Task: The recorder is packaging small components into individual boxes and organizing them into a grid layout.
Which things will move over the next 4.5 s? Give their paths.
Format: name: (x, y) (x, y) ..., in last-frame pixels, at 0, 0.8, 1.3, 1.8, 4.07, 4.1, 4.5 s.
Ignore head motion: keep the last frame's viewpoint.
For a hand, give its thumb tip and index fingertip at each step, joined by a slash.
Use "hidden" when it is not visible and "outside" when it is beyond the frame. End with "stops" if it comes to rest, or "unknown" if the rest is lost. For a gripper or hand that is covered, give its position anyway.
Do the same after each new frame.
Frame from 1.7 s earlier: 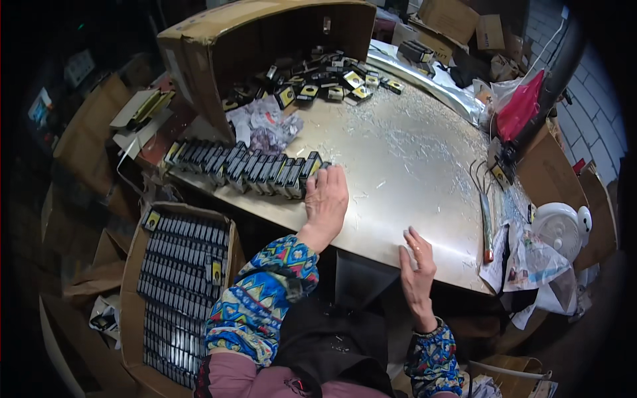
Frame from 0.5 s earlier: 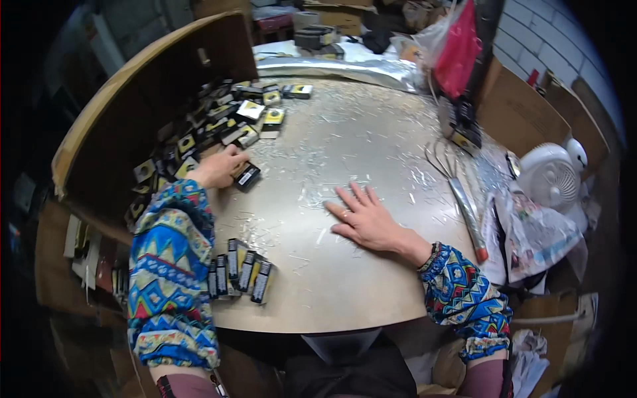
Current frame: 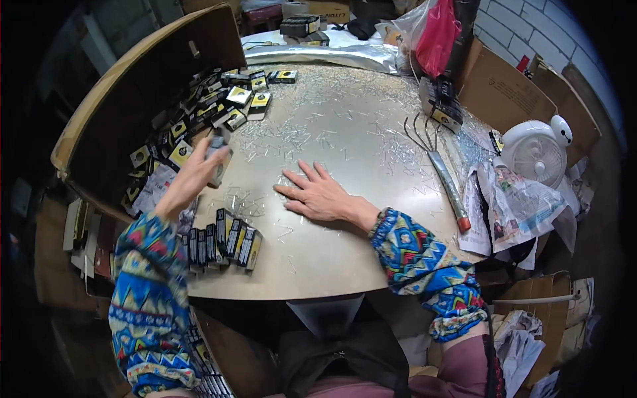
small black and yellow box: (217, 159) (310, 333) (331, 338) hidden (322, 328) (323, 328) (318, 324)
left hand: (223, 155)/(222, 154) (306, 330)/(305, 322) (323, 332)/(323, 324) (340, 342)/(322, 328) (330, 337)/(310, 320) (331, 338)/(310, 320) (325, 330)/(306, 318)
right hand: (291, 208)/(282, 188) (306, 226)/(301, 203) (309, 316)/(304, 288) (335, 348)/(317, 336) (327, 332)/(324, 322) stops

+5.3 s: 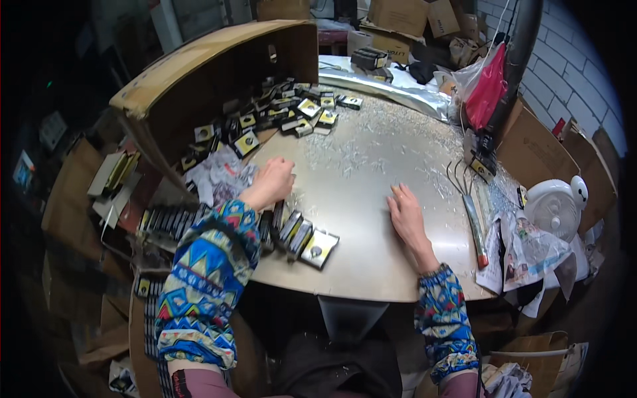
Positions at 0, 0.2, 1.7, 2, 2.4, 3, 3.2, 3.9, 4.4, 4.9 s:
small black and yellow box: (296, 126) (299, 128) (280, 318) (293, 331) (329, 349) (339, 356) (340, 350) (325, 341) (343, 324) (345, 318)
left hand: (292, 178)/(290, 168) (304, 149)/(302, 142) (264, 299)/(272, 297) (280, 318)/(286, 311) (327, 339)/(329, 334) (335, 344)/(338, 338) (343, 351)/(341, 340) (339, 345)/(321, 320) (356, 332)/(335, 298) (358, 321)/(336, 293)
right hand: (389, 201)/(393, 188) (381, 174)/(389, 160) (315, 262)/(323, 218) (335, 245)/(341, 212) (381, 239)/(385, 216) (365, 316)/(353, 299) (363, 328)/(349, 317) (358, 333)/(353, 320) (366, 311)/(365, 304) (357, 315)/(357, 295)

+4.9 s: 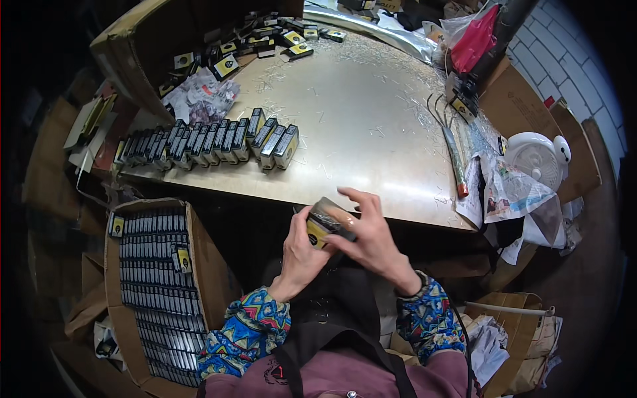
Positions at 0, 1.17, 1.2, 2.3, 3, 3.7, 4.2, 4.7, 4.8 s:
small black and yellow box: (322, 227) (323, 223) (324, 223) (327, 223) (323, 226) (316, 227) (354, 178) hidden hidden
left hand: (337, 240)/(312, 207) (332, 241)/(314, 202) (333, 240)/(315, 201) (339, 237)/(316, 199) (333, 235)/(313, 205) (327, 235)/(312, 216) (349, 190)/(341, 162) (280, 111)/(279, 95) (283, 86)/(282, 75)
right hand: (335, 229)/(335, 205) (344, 214)/(343, 200) (347, 214)/(345, 201) (331, 230)/(331, 207) (331, 233)/(330, 220) (326, 235)/(325, 222) (364, 187)/(365, 171) (397, 114)/(402, 108) (389, 103)/(396, 95)

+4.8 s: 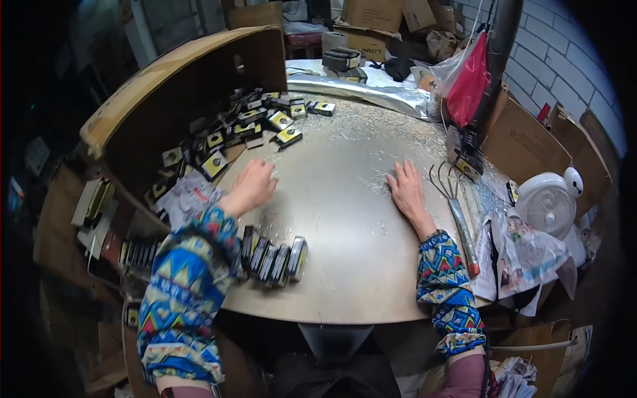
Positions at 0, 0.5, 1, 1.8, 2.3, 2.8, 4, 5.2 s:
small black and yellow box: (288, 137) (310, 179) (326, 189) (269, 339) (328, 371) (332, 365) (325, 357) (332, 343)
left hand: (275, 183)/(272, 170) (289, 168)/(302, 166) (329, 204)/(317, 181) (253, 313)/(266, 306) (327, 360)/(327, 351) (343, 368)/(327, 353) (341, 363)/(315, 341) (346, 352)/(315, 322)
right hand: (389, 181)/(395, 168) (349, 157)/(350, 146) (358, 233)/(357, 210) (368, 257)/(369, 231) (318, 324)/(325, 298) (343, 355)/(331, 346) (335, 365)/(332, 349) (344, 344)/(339, 328)

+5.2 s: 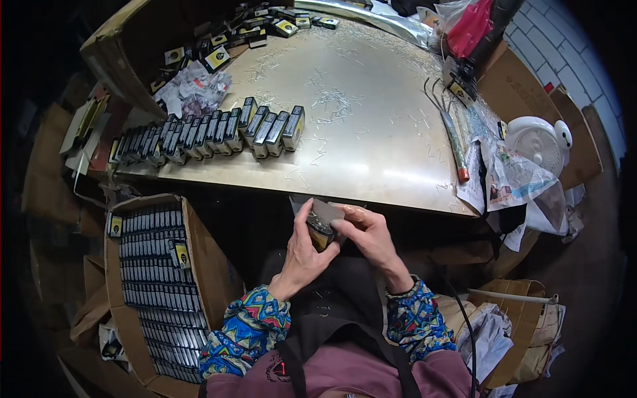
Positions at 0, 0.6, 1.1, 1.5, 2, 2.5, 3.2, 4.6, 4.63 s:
small black and yellow box: (278, 132) (278, 132) (278, 132) (278, 132) (278, 132) (278, 132) (278, 132) (273, 121) (273, 114)
small black and yellow box: (294, 128) (294, 128) (294, 128) (294, 128) (294, 128) (294, 128) (294, 128) (285, 121) (286, 114)
small black and yellow box: (321, 228) (319, 228) (319, 228) (324, 221) (324, 139) (300, 137) (317, 134) (301, 124) (303, 119)
row of small black boxes: (211, 134) (211, 134) (211, 134) (211, 134) (211, 134) (211, 134) (211, 134) (222, 128) (222, 124)
left hand: (334, 241)/(305, 200) (333, 236)/(307, 204) (328, 237)/(310, 214) (335, 234)/(311, 205) (321, 162)/(307, 145) (309, 142)/(273, 114) (183, 113)/(160, 115) (173, 126)/(149, 135) (163, 122)/(146, 136)
right hand: (335, 222)/(330, 206) (329, 231)/(326, 220) (328, 229)/(327, 217) (351, 216)/(346, 204) (342, 127)/(335, 117) (266, 94)/(252, 105) (349, 107)/(344, 113) (286, 126)/(301, 127) (286, 122)/(301, 115)

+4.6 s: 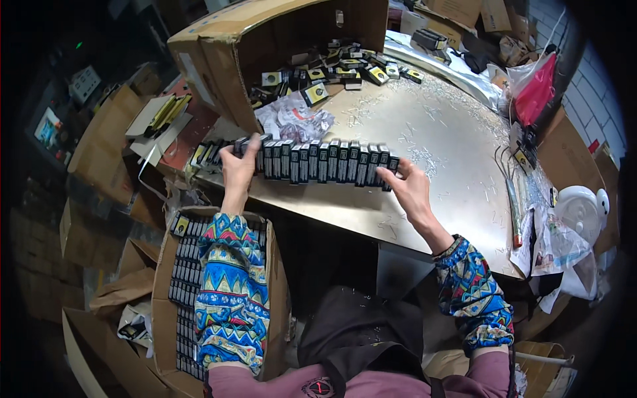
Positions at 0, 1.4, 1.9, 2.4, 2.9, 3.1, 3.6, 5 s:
row of small black boxes: (318, 161) (248, 284) (237, 282) stops
small black and yellow box: (250, 275) (250, 275) (250, 275) (281, 289) (291, 288) (291, 288) hidden hidden
small black and yellow box: (181, 226) (181, 226) (181, 226) (181, 226) (181, 226) (181, 226) (181, 226) (271, 284)
left hand: (259, 145)/(233, 152) (251, 280)/(229, 269) (295, 301)/(277, 280) (291, 311)/(278, 282) (285, 303)/(281, 280) (247, 284)/(231, 271) (303, 298)/(302, 284) (298, 302)/(297, 286)
right hand: (380, 173)/(391, 168) (283, 290)/(283, 286) (294, 213)/(274, 214) (297, 282)/(284, 276) (299, 258)/(289, 252) (297, 252)/(290, 247) (244, 211)/(236, 206) (298, 279)/(282, 277)

